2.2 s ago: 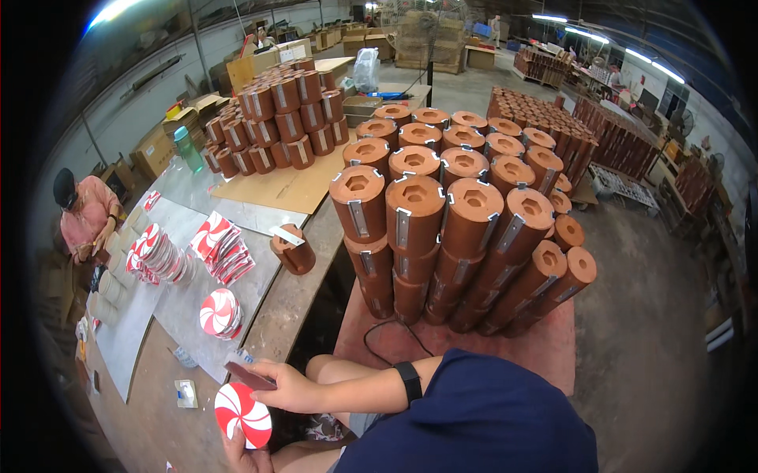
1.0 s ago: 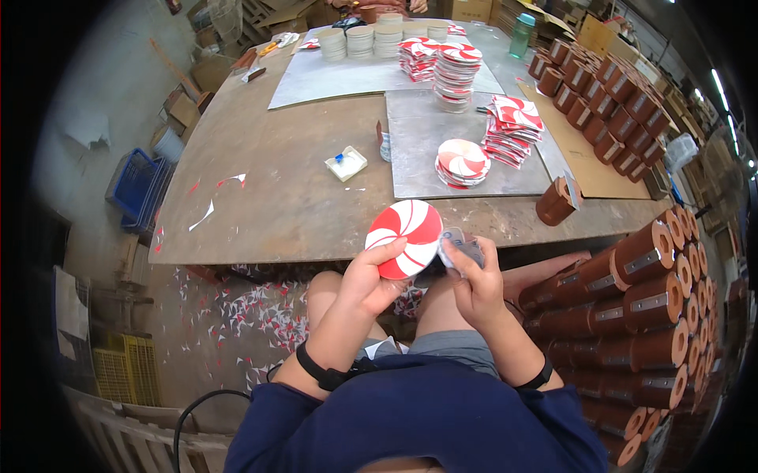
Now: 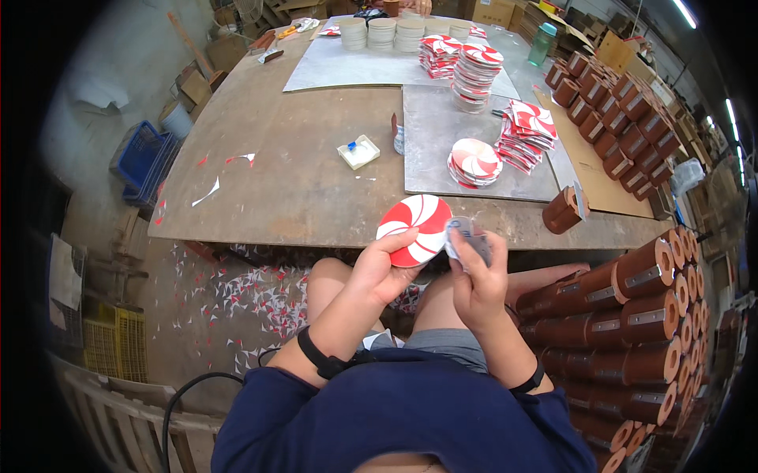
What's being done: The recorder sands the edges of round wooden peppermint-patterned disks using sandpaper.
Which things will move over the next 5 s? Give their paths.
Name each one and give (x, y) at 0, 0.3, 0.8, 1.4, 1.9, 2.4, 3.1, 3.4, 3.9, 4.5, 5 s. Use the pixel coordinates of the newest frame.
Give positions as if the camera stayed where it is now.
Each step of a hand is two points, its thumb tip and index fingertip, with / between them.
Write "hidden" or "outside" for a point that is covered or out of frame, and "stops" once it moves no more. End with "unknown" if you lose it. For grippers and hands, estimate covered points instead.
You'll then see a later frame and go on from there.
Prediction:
red and white peppermint disk: (415, 231) (410, 223) (415, 221) (406, 220) (405, 221) (408, 235) (387, 211) (398, 215) (389, 207) (399, 202) (401, 202)
folded brown sandpaper: (467, 242) (471, 242) (453, 245) (444, 259) (434, 262) (468, 228) (464, 239) (445, 235) (464, 228) (469, 225) (471, 225)
left hand: (412, 229)/(421, 216) (410, 222)/(418, 209) (413, 222)/(417, 208) (404, 223)/(408, 211) (404, 228)/(411, 215) (405, 238)/(412, 213) (383, 206)/(396, 197) (396, 217)/(404, 200) (386, 201)/(396, 193) (394, 208)/(403, 196) (390, 208)/(406, 196)
right hand: (459, 260)/(457, 235) (457, 262)/(454, 237) (453, 265)/(446, 241) (442, 272)/(435, 253) (446, 275)/(435, 257) (447, 248)/(468, 208) (445, 257)/(452, 234) (441, 254)/(447, 230) (455, 249)/(466, 224) stops

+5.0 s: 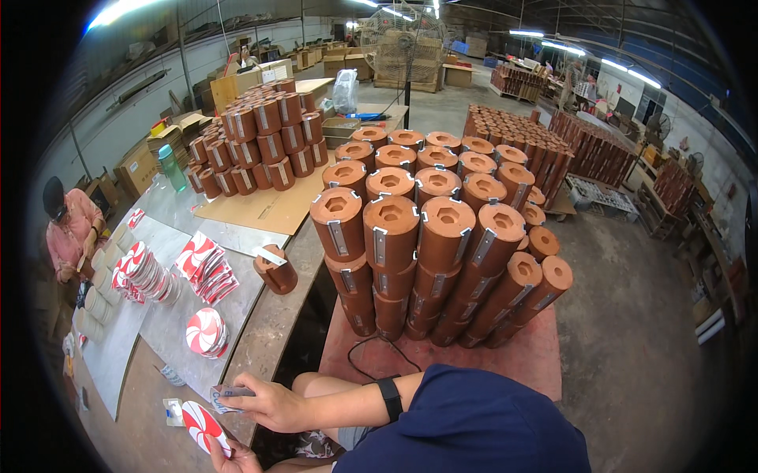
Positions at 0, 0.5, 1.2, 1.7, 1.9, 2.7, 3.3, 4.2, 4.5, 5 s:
red and white peppermint disk: (206, 428) (205, 429) (202, 434) (208, 424) (215, 423) (218, 429) (227, 430) (226, 438) (231, 444) (229, 436)
folded brown sandpaper: (230, 396) (230, 397) (234, 390) (258, 358) (248, 360) (244, 385) (245, 408) (250, 388) (250, 387) (252, 412)
left hand: (208, 439)/(203, 421) (209, 436)/(202, 422) (207, 442)/(198, 424) (211, 434)/(207, 420) (216, 428)/(210, 414) (223, 437)/(214, 419) (230, 439)/(221, 420) (232, 446)/(218, 426) (235, 457)/(221, 430) (233, 449)/(223, 424)
right hand: (247, 412)/(223, 398) (247, 412)/(224, 398) (246, 408)/(223, 391) (266, 382)/(250, 359) (260, 376)/(244, 362) (262, 393)/(240, 395) (262, 409)/(236, 412) (268, 399)/(246, 401) (264, 395)/(244, 396) (268, 414)/(242, 420)

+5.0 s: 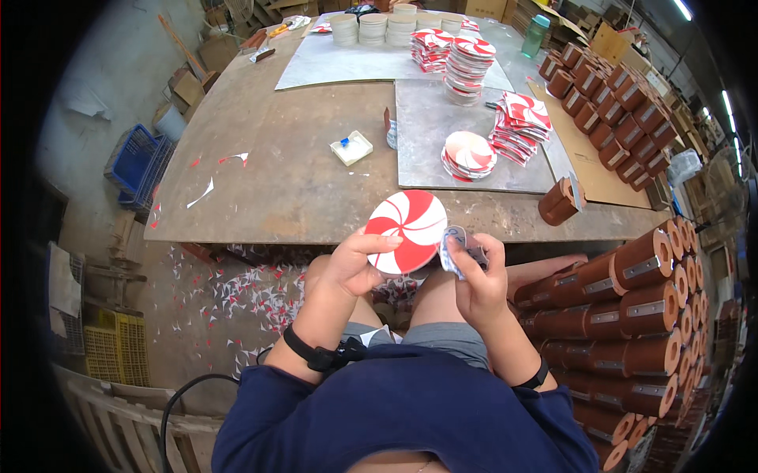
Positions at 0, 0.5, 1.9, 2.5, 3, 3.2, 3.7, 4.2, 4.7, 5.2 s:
red and white peppermint disk: (405, 231) (402, 222) (407, 234) (412, 214) (416, 220) (419, 222) (415, 230) (415, 239) (418, 248) (415, 231)
folded brown sandpaper: (459, 252) (472, 235) (496, 220) (497, 217) (487, 238) (461, 247) (488, 239) (476, 270) (495, 238) (475, 239)
left hand: (395, 242)/(412, 218) (392, 232)/(406, 213) (401, 254)/(410, 221) (402, 218)/(411, 201) (406, 221)/(415, 203) (412, 226)/(419, 203) (407, 235)/(416, 205) (405, 246)/(416, 213) (412, 259)/(412, 223) (409, 228)/(416, 213)
right hand: (461, 267)/(449, 246) (464, 256)/(460, 233) (475, 240)/(479, 217) (471, 235)/(485, 205) (481, 255)/(477, 231) (466, 259)/(455, 241) (483, 255)/(473, 233) (472, 270)/(466, 256) (471, 269)/(486, 226) (447, 253)/(465, 222)

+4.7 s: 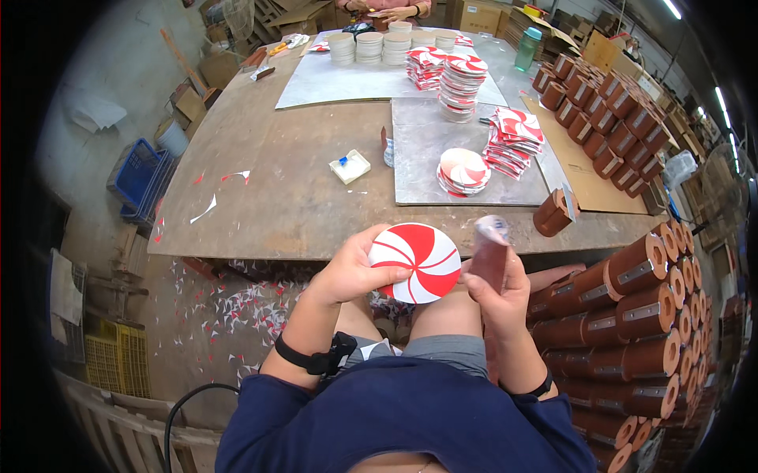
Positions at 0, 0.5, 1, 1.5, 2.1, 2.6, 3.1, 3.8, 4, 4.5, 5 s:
red and white peppermint disk: (415, 263) (412, 246) (410, 248) (413, 246) (424, 238) (434, 240) (432, 247) (436, 239) (440, 239) (440, 244) (443, 232)
folded brown sandpaper: (489, 251) (470, 252) (480, 240) (469, 261) (513, 248) (504, 238) (494, 242) (494, 240) (495, 239) stops
left hand: (409, 272)/(409, 238) (406, 243)/(413, 228) (402, 239)/(417, 227) (405, 236)/(421, 228) (414, 249)/(410, 220) (426, 253)/(424, 226) (406, 228)/(415, 217) (399, 234)/(396, 235) (401, 234)/(397, 236) (399, 248)/(395, 238) (408, 238)/(403, 227)
right hand: (466, 281)/(479, 239) (443, 266)/(460, 236) (478, 264)/(468, 235) (464, 275)/(457, 253) (493, 257)/(501, 238) (480, 254)/(499, 226) (474, 259)/(494, 226) (471, 262)/(496, 224) (469, 260)/(495, 222) (476, 258)/(498, 220) (474, 257)/(501, 220)

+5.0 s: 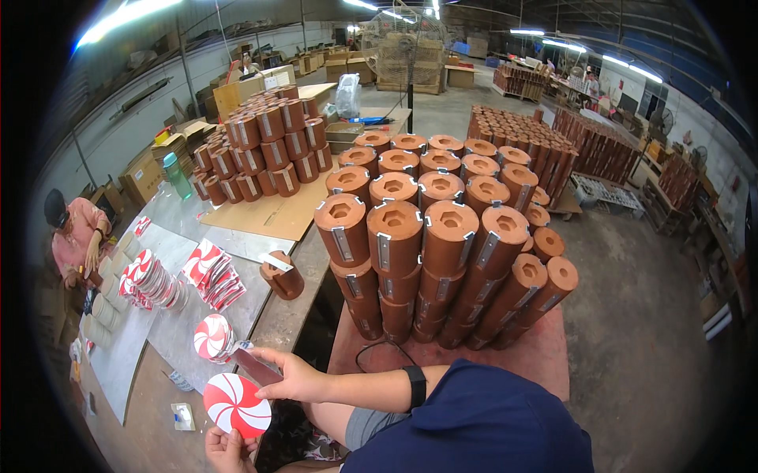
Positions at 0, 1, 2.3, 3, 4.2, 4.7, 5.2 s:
red and white peppermint disk: (237, 406) (200, 420) (127, 297) (132, 267) (143, 267) stops
folded brown sandpaper: (255, 364) (263, 346) (266, 330) (265, 333) (276, 311) (269, 369) (297, 363)
red and white peppermint disk: (212, 336) (212, 336) (212, 336) (212, 336) (225, 333) (264, 398) (273, 401)
left hand: (235, 431)/(226, 427) (239, 427)/(241, 422) (141, 315)/(146, 318) (134, 277)/(142, 283) (250, 362)/(211, 319) (287, 417)/(243, 371) (279, 431)/(260, 411)
right hand: (262, 396)/(245, 354) (261, 373)/(255, 342) (271, 342)/(260, 327) (267, 344)/(257, 328) (269, 325)/(267, 309) (278, 390)/(255, 354) (293, 389)/(289, 355)

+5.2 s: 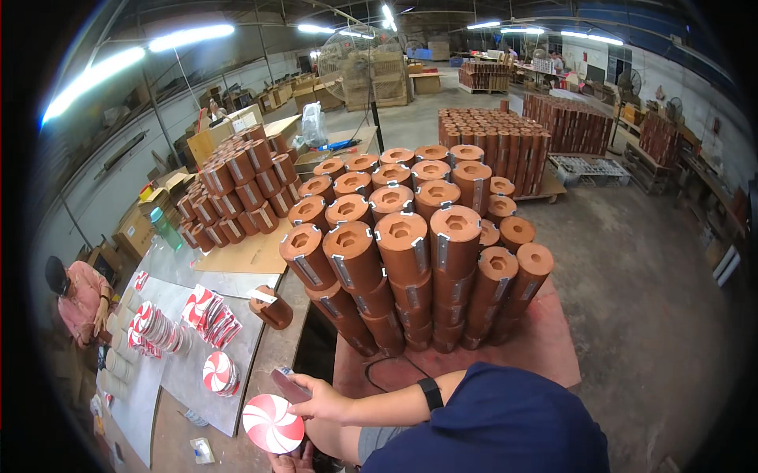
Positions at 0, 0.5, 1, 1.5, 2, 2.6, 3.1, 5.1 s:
folded brown sandpaper: (290, 385) (292, 400) (290, 389) (303, 348) (289, 380) (288, 390) (286, 397) (280, 430)
red and white peppermint disk: (274, 423) (277, 435) (270, 423) (264, 374) (263, 413) (264, 424) (265, 436) (267, 461)
left hand: (283, 450)/(266, 435) (278, 443)/(278, 426) (265, 425)/(261, 408) (257, 380)/(253, 366) (269, 424)/(261, 408) (272, 434)/(258, 418) (269, 445)/(257, 426) (279, 460)/(270, 453)
right hand: (289, 410)/(283, 379) (293, 425)/(282, 398) (293, 415)/(281, 385) (295, 371)/(293, 341) (289, 406)/(278, 374) (290, 416)/(276, 381) (290, 421)/(272, 391) (285, 447)/(273, 430)

